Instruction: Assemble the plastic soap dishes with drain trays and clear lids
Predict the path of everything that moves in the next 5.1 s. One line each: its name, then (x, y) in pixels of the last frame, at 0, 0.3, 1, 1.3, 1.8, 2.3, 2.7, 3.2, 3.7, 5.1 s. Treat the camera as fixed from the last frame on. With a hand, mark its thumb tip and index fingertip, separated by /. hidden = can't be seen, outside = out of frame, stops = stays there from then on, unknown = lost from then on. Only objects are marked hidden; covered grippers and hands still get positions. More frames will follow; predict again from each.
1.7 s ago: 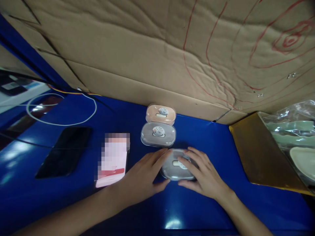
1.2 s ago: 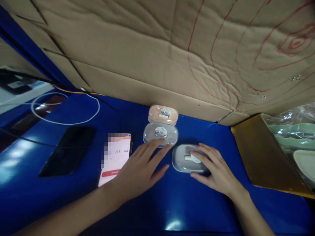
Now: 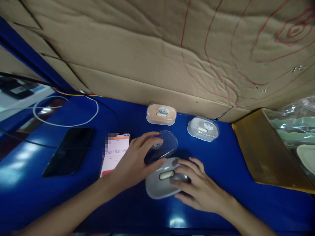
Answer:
clear lid with sticker: (160, 146) (160, 148) (161, 144) (159, 139) (154, 135) stops
grey slotted drain tray: (166, 178) (167, 188) (170, 185) (175, 172) (173, 158) (173, 153) (167, 162) (170, 162) (173, 167) (173, 168)
cream soap dish base: hidden hidden (167, 205) (167, 205) (167, 205) (177, 202) (176, 204) (171, 204) (171, 178) hidden
left hand: (163, 157)/(163, 142) (162, 159)/(164, 145) (160, 156)/(168, 144) (153, 149)/(163, 140) (169, 183)/(170, 176) (174, 224)/(172, 204) (174, 229)/(174, 207) (168, 179)/(170, 155) (168, 182)/(171, 161) (157, 153)/(162, 140)
right hand: (177, 193)/(171, 184) (177, 207)/(168, 193) (180, 211)/(173, 185) (182, 193)/(176, 176) (181, 171)/(181, 166) (180, 168)/(182, 167) (183, 178)/(179, 172) (176, 228)/(174, 205) (179, 196)/(173, 181) (181, 181)/(176, 159)

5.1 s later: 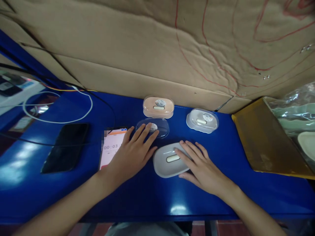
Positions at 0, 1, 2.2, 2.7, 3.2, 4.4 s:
clear lid with sticker: (153, 129) (174, 154) (175, 150) (172, 149) stops
grey slotted drain tray: (172, 160) (174, 158) (175, 154) (172, 153) stops
left hand: (156, 146)/(160, 133) (171, 173)/(177, 154) (164, 164)/(174, 147) (166, 164)/(171, 146) (167, 164)/(171, 146) (165, 163)/(171, 146)
right hand: (181, 172)/(175, 152) (181, 169)/(179, 145) (186, 165)/(180, 146) (183, 165)/(176, 149) (183, 165)/(178, 147) (182, 163)/(176, 146)

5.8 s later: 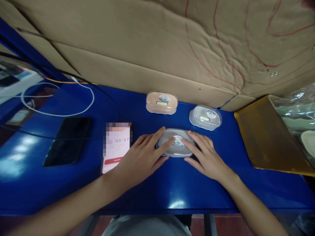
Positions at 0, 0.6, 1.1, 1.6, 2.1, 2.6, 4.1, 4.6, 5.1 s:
clear lid with sticker: (176, 142) (176, 140) (185, 130) (188, 120) (201, 118) stops
grey slotted drain tray: (176, 145) (177, 143) (185, 133) (189, 123) (208, 123) stops
clear lid with sticker: (162, 101) (162, 101) (162, 101) (162, 101) (164, 101) (174, 144) (167, 116) stops
peach slotted drain tray: (161, 104) (161, 104) (161, 104) (161, 104) (164, 104) (173, 148) (167, 138) (167, 137) (164, 137)
cream soap dish base: hidden hidden hidden hidden hidden hidden (170, 162) (168, 170) (168, 168)
left hand: (164, 154)/(175, 139) (165, 152)/(175, 137) (165, 153)/(175, 138) (162, 148)/(168, 136) (161, 119)/(166, 103) (167, 159)/(174, 141) (169, 152)/(171, 138) (166, 152)/(171, 142) (165, 146)/(170, 135)
right hand: (186, 157)/(181, 140) (186, 154)/(183, 137) (188, 154)/(183, 140) (190, 148)/(188, 131) (192, 143)/(191, 130) (195, 144)/(196, 131) (178, 175)/(173, 165) (174, 193)/(169, 178) (176, 190)/(170, 169)

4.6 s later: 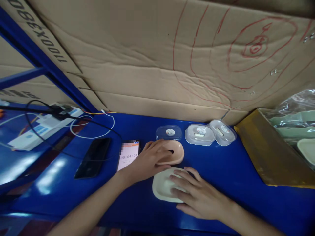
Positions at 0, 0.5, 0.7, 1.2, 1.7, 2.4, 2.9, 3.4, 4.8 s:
clear lid with sticker: (169, 133) (169, 133) (169, 133) (171, 130) (167, 150) (169, 152) (170, 151) (170, 151) (174, 165)
peach slotted drain tray: (169, 152) (167, 152) (166, 154) (166, 154) (166, 154) (168, 155) (170, 154) (170, 154) (174, 168)
left hand: (169, 166)/(173, 157) (167, 160)/(172, 150) (162, 143)/(168, 136) (174, 140)/(176, 125) (164, 161)/(170, 142) (165, 166)/(173, 148) (167, 166)/(173, 149) (161, 165)/(170, 145) (164, 180)/(176, 157)
right hand: (177, 209)/(172, 193) (179, 206)/(172, 182) (186, 185)/(180, 168) (189, 176)/(183, 161) (186, 175)/(181, 162) (187, 169)/(183, 157) (188, 166)/(184, 155) (189, 167)/(186, 153) (181, 183)/(174, 165)

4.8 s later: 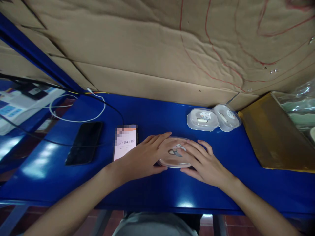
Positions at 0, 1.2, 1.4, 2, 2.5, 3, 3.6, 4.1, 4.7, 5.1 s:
clear lid with sticker: (202, 118) (202, 118) (202, 118) (205, 122) (195, 148) (199, 131) (199, 121) stops
grey slotted drain tray: (202, 121) (202, 121) (202, 121) (203, 123) (191, 153) (187, 163) (184, 158) (192, 144) (192, 142) (192, 140)
cream soap dish base: hidden hidden hidden hidden hidden hidden (183, 171) (187, 165) (185, 174) (180, 156)
clear lid with sticker: (176, 150) (173, 140) (166, 120) (162, 111) stops
peach slotted drain tray: (176, 153) (173, 143) (166, 123) (162, 114) stops
left hand: (165, 165)/(179, 143) (167, 152)/(174, 132) (162, 132)/(163, 114) (196, 137)/(205, 118) (182, 160)/(192, 144) (180, 179)/(188, 164) (181, 172)/(184, 149) (178, 178)/(180, 176) (178, 190)/(181, 186) (171, 168)/(183, 151)
right hand: (183, 167)/(177, 150) (184, 161)/(180, 146) (190, 151)/(188, 135) (202, 143)/(198, 130) (197, 162)/(193, 141) (200, 142)/(200, 127) (189, 177)/(182, 158) (193, 157)/(189, 142) (194, 155)/(191, 137) (195, 153)/(193, 135)

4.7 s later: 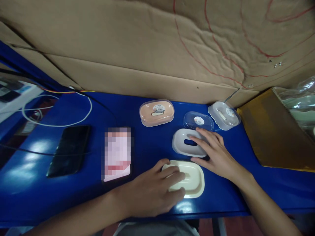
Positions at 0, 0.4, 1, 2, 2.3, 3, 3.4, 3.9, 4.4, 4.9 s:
clear lid with sticker: (198, 122) (198, 122) (198, 122) (198, 122) (198, 122) (195, 127) (195, 128) (182, 141) (176, 148) (176, 149)
grey slotted drain tray: (190, 143) (191, 141) (181, 155) (180, 154) (179, 153) (180, 154) (178, 152) (175, 146) (177, 150) (177, 151)
cream soap dish base: (184, 178) (178, 160) hidden hidden hidden hidden hidden hidden hidden hidden
left hand: (176, 196)/(180, 192) (169, 172)/(181, 155) (171, 169)/(178, 145) (169, 165)/(179, 147) (170, 165)/(179, 147) (170, 166)/(178, 149) (169, 163)/(176, 146) (167, 158)/(171, 133) (169, 162)/(175, 138) (168, 162)/(175, 140)
right hand: (193, 157)/(189, 139) (193, 155)/(191, 136) (186, 170)/(181, 153) (184, 167)/(177, 156) (183, 170)/(177, 158) (201, 138)/(201, 124) (199, 138)/(200, 122) (193, 152)/(193, 133) (186, 164)/(184, 145) (185, 164)/(182, 147)

